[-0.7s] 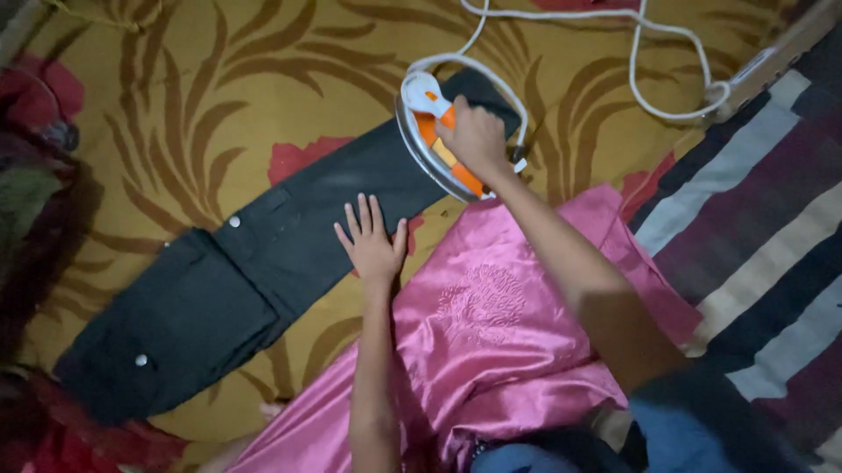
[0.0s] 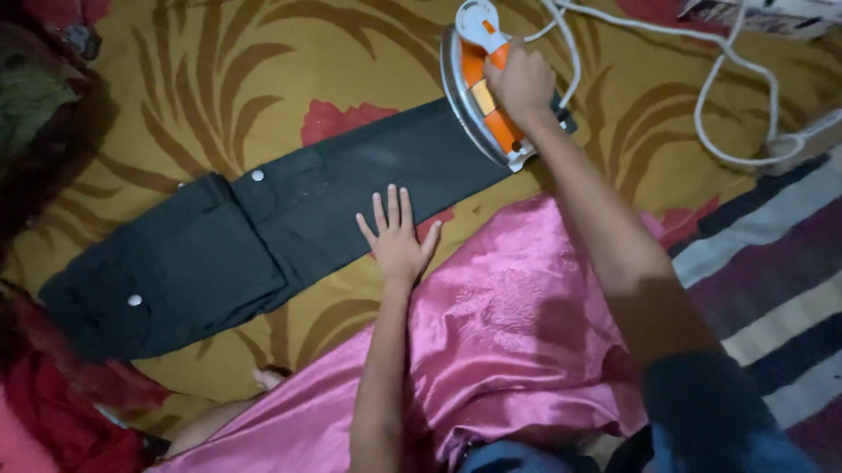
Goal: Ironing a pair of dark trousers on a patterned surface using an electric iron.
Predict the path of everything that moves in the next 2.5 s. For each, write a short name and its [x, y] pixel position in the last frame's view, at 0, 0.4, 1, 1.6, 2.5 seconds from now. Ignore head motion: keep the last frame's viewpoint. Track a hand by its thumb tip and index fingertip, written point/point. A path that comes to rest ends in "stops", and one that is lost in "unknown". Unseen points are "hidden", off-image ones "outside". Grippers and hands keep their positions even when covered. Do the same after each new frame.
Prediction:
orange and white electric iron: [488, 95] [485, 149] [480, 108] [486, 104] [529, 109]
left hand: [436, 223]/[399, 190] [436, 188]/[413, 165] [437, 182]/[412, 153] [443, 179]/[417, 149] [443, 174]/[419, 143]
right hand: [487, 63]/[513, 46] [486, 141]/[513, 128] [472, 82]/[500, 69] [483, 81]/[508, 66] [528, 84]/[556, 74]

